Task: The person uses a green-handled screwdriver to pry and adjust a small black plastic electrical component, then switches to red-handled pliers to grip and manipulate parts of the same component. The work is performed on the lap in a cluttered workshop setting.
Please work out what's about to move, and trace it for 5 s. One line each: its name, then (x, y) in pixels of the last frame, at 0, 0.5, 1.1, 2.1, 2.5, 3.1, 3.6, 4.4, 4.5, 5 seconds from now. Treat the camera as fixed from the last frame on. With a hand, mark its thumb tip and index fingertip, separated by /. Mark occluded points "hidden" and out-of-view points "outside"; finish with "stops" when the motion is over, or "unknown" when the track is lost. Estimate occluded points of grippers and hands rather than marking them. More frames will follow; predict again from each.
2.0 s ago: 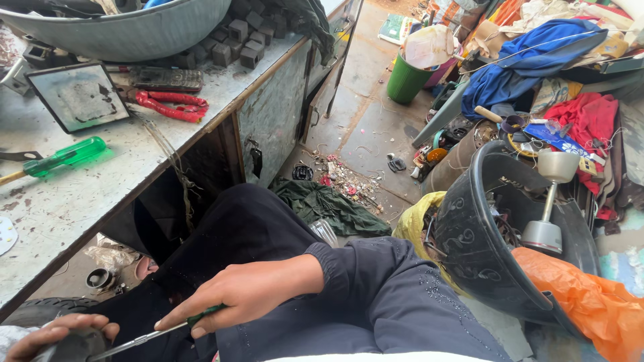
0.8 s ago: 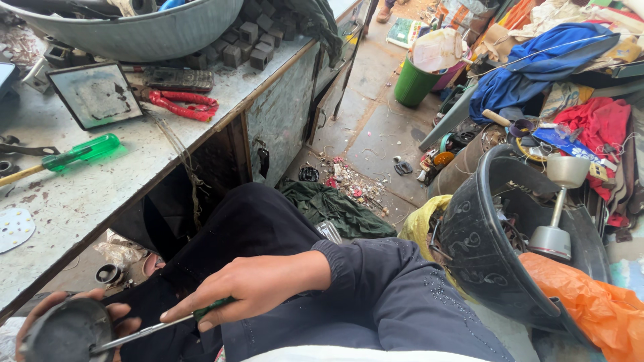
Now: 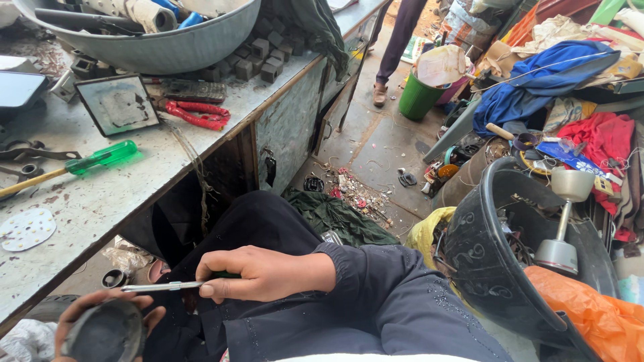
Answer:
round black plastic cover: (105, 333) (147, 330) (207, 335) (206, 347) (206, 344) (204, 344) (133, 311) outside outside outside
large green-handled screwdriver: (191, 285) (197, 273) (222, 280) (221, 294) (213, 294) (214, 276) (183, 271) (174, 266) (141, 251) (43, 201)
left hand: (92, 338)/(106, 301) (144, 333)/(155, 298) (201, 303)/(225, 284) (223, 324)/(242, 319) (211, 321)/(229, 298) (183, 312)/(214, 290) (74, 307)/(117, 273) unknown
right hand: (208, 294)/(204, 288) (209, 280)/(198, 278) (220, 265)/(218, 267) (225, 260)/(225, 260) (218, 278)/(205, 276) (217, 304)/(185, 277) (222, 286)/(187, 248) (220, 260)/(192, 238) (193, 243)/(167, 218) (95, 206)/(68, 187)

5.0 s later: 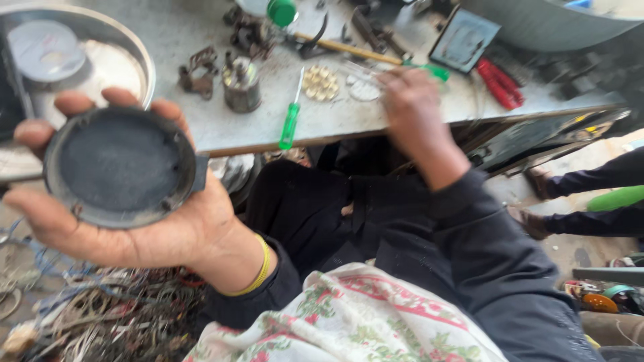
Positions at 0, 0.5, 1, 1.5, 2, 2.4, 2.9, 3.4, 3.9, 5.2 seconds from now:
round black plastic cover: (121, 167) (242, 156) (299, 150) (365, 162) (348, 149) (392, 207) (405, 217) (410, 220) (410, 219) (413, 227)
small green-handled screwdriver: (294, 109) (312, 120) (468, 176) (512, 217) (497, 208) (555, 210) (531, 216) (543, 226) (546, 224) (539, 210)
left hand: (46, 172)/(70, 138) (215, 119)/(227, 106) (312, 134)/(319, 128) (399, 164)/(407, 157) (384, 143)/(385, 147) (409, 228)/(418, 209) (433, 233)/(428, 231) (440, 238)/(433, 235) (441, 237)/(436, 234) (441, 214)/(439, 222)
right hand: (376, 100)/(378, 76) (291, 150)/(286, 135) (414, 192)/(428, 167) (437, 221)/(445, 196) (442, 216)/(443, 194) (477, 210)/(472, 197) (517, 205)/(495, 202) (611, 219)/(581, 206) (574, 217)/(566, 218) (575, 213)/(553, 199)

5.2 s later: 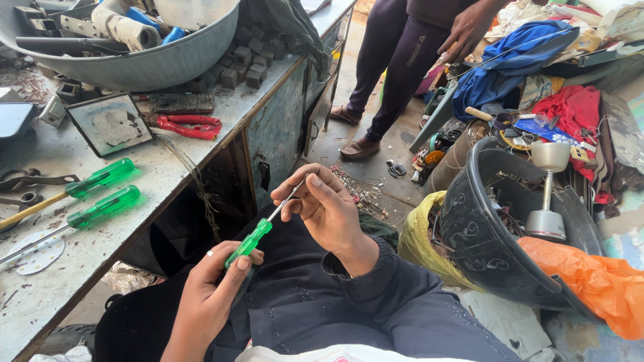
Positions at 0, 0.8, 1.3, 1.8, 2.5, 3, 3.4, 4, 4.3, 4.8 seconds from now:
round black plastic cover: (240, 290) (243, 287) (248, 290) (217, 287) (164, 281) (148, 287) (146, 282) (189, 263) (199, 263) (192, 267)
small green-handled screwdriver: (267, 222) (269, 223) (273, 226) (286, 207) (242, 249) (245, 255) (250, 260) (271, 265) stops
left hand: (248, 259)/(259, 259) (254, 260)/(261, 261) (261, 264)/(267, 268) (227, 259)/(232, 254) (195, 258)/(194, 255) (175, 260)/(175, 258) (73, 275)/(129, 255) (143, 238)/(185, 231) (167, 236)/(201, 232) (160, 242)/(199, 235)
right hand: (316, 175)/(295, 180) (304, 184)/(288, 184) (306, 183)/(289, 187) (291, 197)/(264, 207) (246, 259)/(236, 245) (249, 274)/(225, 252) (263, 272)/(231, 251) (282, 277)/(251, 252) (278, 280)/(248, 258) (280, 279)/(249, 257)

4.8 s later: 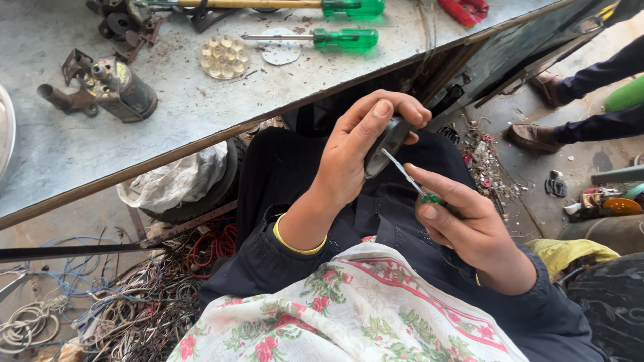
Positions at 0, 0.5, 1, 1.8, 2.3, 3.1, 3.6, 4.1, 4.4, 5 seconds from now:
round black plastic cover: (385, 147) (369, 159) (372, 161) (375, 162) (380, 167) (376, 162) (364, 181) (362, 202) (369, 208) (373, 217)
small green-handled screwdriver: (423, 194) (408, 189) (418, 181) (420, 187) (431, 165) (413, 163) (384, 169) (412, 165) (414, 177) (405, 190)
left hand: (380, 104)/(409, 122) (370, 119)/(391, 135) (376, 125)/(394, 139) (379, 133)/(394, 145) (412, 175)/(412, 166) (405, 160)/(408, 158) (361, 148)/(365, 146) (384, 182)/(388, 191) (386, 180)/(395, 193) (387, 179)/(382, 203)
right hand: (428, 211)/(412, 171) (407, 212)/(396, 174) (428, 202)/(412, 172) (427, 201)/(411, 171) (443, 177)/(434, 166) (420, 176)/(423, 157) (387, 188)/(385, 160) (430, 157)/(426, 131) (431, 168)/(420, 152) (425, 187)/(411, 179)

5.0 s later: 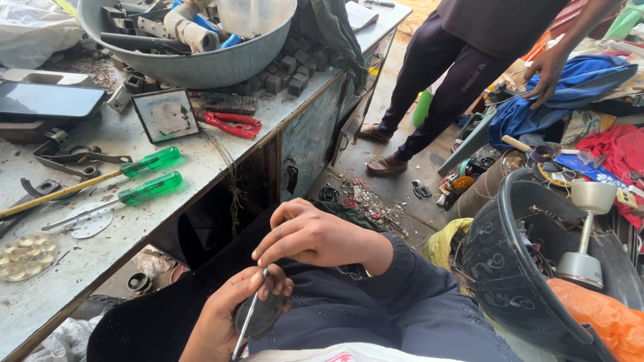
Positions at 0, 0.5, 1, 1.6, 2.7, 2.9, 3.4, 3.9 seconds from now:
round black plastic cover: (259, 312) (231, 296) (184, 294) (174, 291) (185, 289) (187, 287) stops
small green-handled screwdriver: (264, 276) (253, 252) (248, 249) (248, 246) (248, 252) stops
left hand: (254, 272)/(262, 294) (225, 271)/(242, 258) (184, 264)/(186, 266) (163, 263)/(168, 264) (168, 261)/(178, 264) (173, 260)/(178, 262) (175, 260)/(181, 263) (173, 258)/(174, 264)
right hand: (281, 263)/(262, 264) (272, 256)/(256, 245) (264, 260)/(243, 246) (261, 256)/(242, 241) (257, 265)/(253, 245) (256, 266)/(252, 246) (250, 275)/(243, 260) (248, 271)/(245, 253)

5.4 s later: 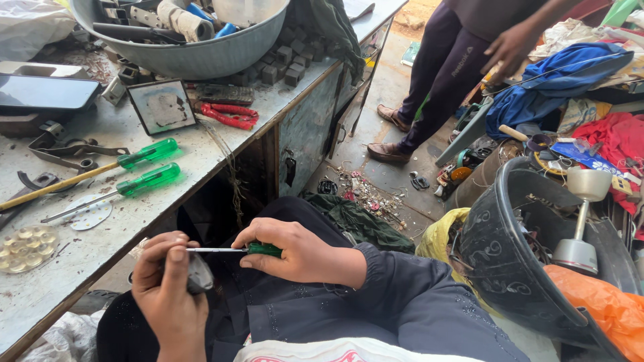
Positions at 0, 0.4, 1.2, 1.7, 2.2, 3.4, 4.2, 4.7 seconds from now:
round black plastic cover: (197, 273) (193, 271) (249, 290) (253, 302) (252, 304) (253, 301) (256, 288) (253, 302)
small green-handled screwdriver: (247, 249) (248, 244) (261, 238) (279, 246) (283, 244) (289, 231) stops
left hand: (179, 248)/(181, 247) (173, 248)/(178, 240) (256, 257)/(269, 251) (271, 266)/(285, 266) (273, 271)/(283, 277) (270, 269)/(279, 279) (285, 278)/(290, 283) (282, 273)/(289, 277)
right hand: (245, 267)/(238, 247) (246, 259)/(239, 242) (266, 231)/(256, 224) (303, 185)/(288, 181) (309, 183)/(293, 186) (317, 169)/(298, 176) (316, 170)/(298, 175) (322, 160)/(296, 167)

